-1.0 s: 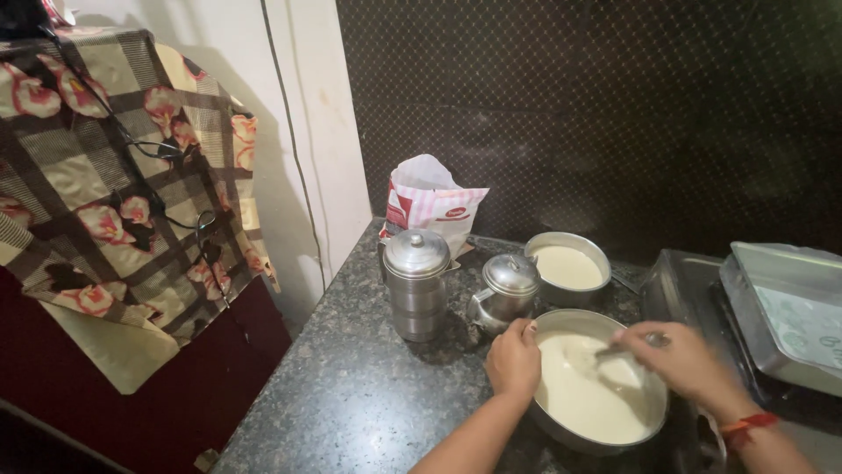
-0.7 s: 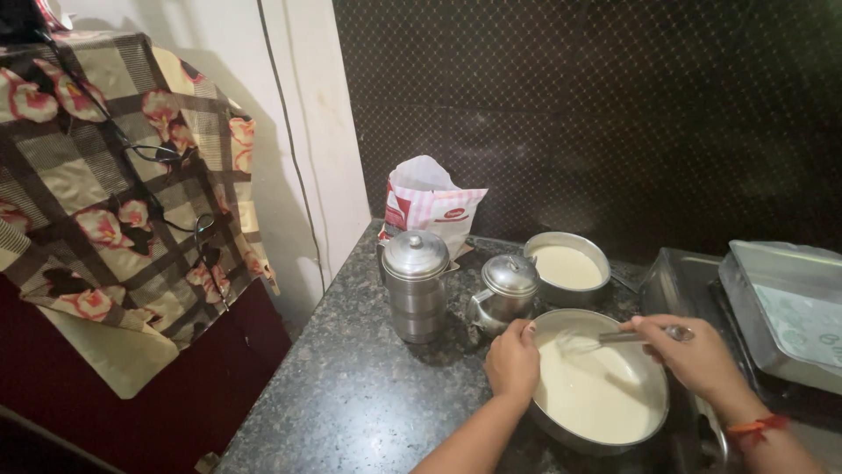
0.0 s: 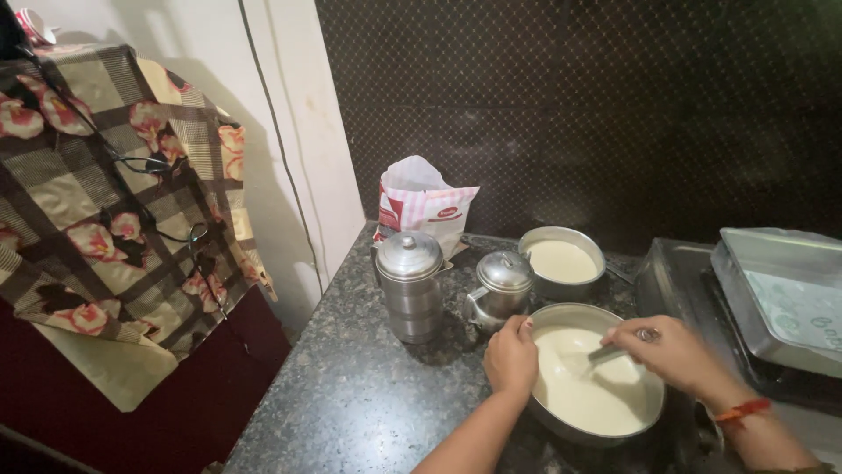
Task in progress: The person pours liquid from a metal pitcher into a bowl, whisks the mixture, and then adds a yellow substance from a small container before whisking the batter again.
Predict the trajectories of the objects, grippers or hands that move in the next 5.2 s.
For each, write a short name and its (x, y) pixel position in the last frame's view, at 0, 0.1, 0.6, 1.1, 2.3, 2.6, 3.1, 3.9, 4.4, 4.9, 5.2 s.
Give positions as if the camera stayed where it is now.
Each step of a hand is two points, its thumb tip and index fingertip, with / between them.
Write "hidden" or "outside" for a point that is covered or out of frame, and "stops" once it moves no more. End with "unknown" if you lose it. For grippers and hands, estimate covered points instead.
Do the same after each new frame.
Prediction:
metal whisk with grey handle: (606, 353) (614, 367) (606, 352) (609, 354) (604, 390) (612, 383) (612, 389) (615, 393) (607, 398) (602, 384) (609, 368)
right hand: (614, 327)/(616, 341) (616, 336)/(614, 351) (620, 333)/(613, 341) (622, 348)/(605, 347) (611, 383)/(600, 388) (622, 381)/(604, 383) (623, 384)/(607, 387) (622, 384)/(613, 395) (615, 385)/(605, 394) (609, 376)/(593, 384) (623, 367)/(596, 369)

